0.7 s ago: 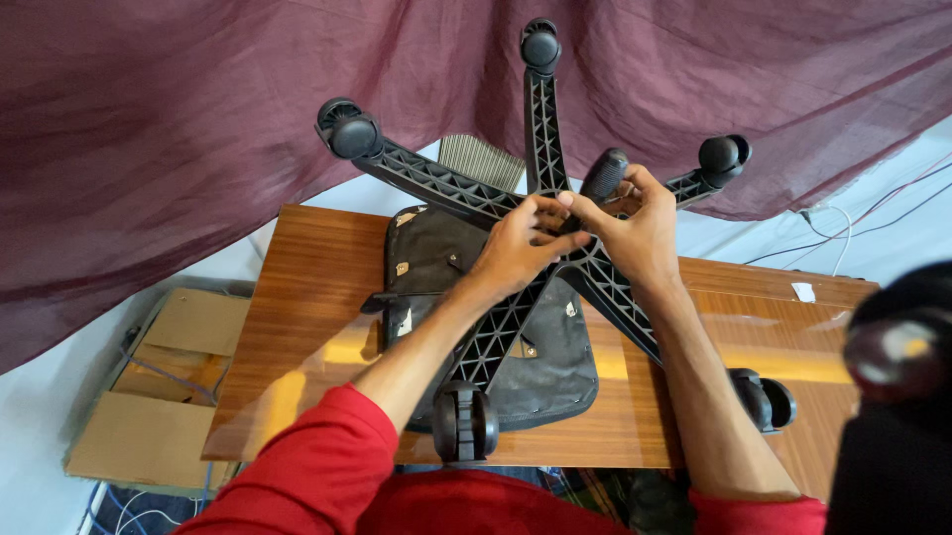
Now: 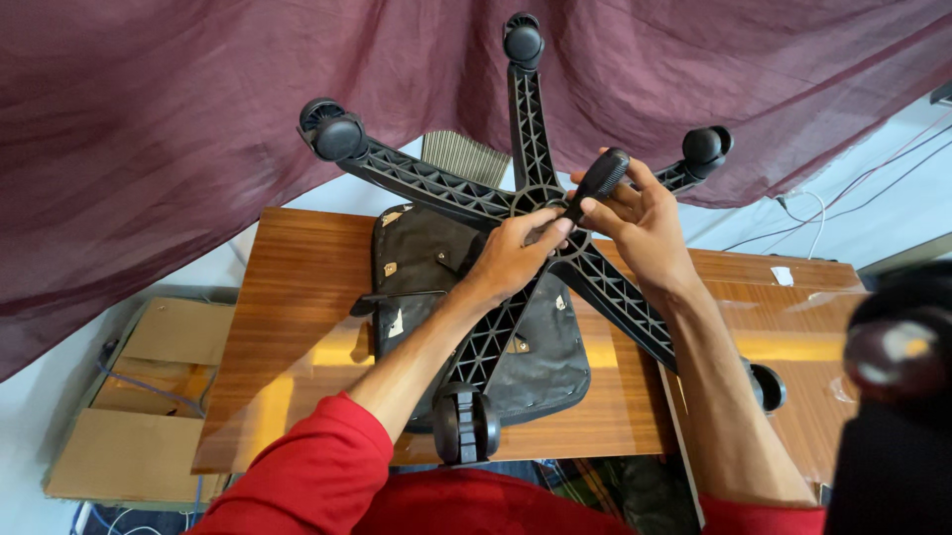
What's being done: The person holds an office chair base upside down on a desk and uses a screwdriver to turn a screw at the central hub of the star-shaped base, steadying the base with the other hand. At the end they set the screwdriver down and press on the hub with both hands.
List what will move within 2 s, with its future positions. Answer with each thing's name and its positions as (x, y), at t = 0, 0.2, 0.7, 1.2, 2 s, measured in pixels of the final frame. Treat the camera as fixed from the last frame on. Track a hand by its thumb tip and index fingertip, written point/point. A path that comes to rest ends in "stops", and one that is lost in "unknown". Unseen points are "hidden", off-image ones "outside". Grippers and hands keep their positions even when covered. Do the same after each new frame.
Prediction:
black-handled screwdriver: (593, 186) (596, 191) (611, 182) (592, 245) hidden
left hand: (570, 224)/(574, 213) (574, 236)/(557, 218) (589, 217)/(596, 214) (568, 261)/(564, 240) (585, 214)/(554, 159)
right hand: (587, 202)/(601, 167) (573, 196)/(595, 183) (597, 184)/(630, 136) (586, 257)/(599, 225) (591, 211)/(627, 160)

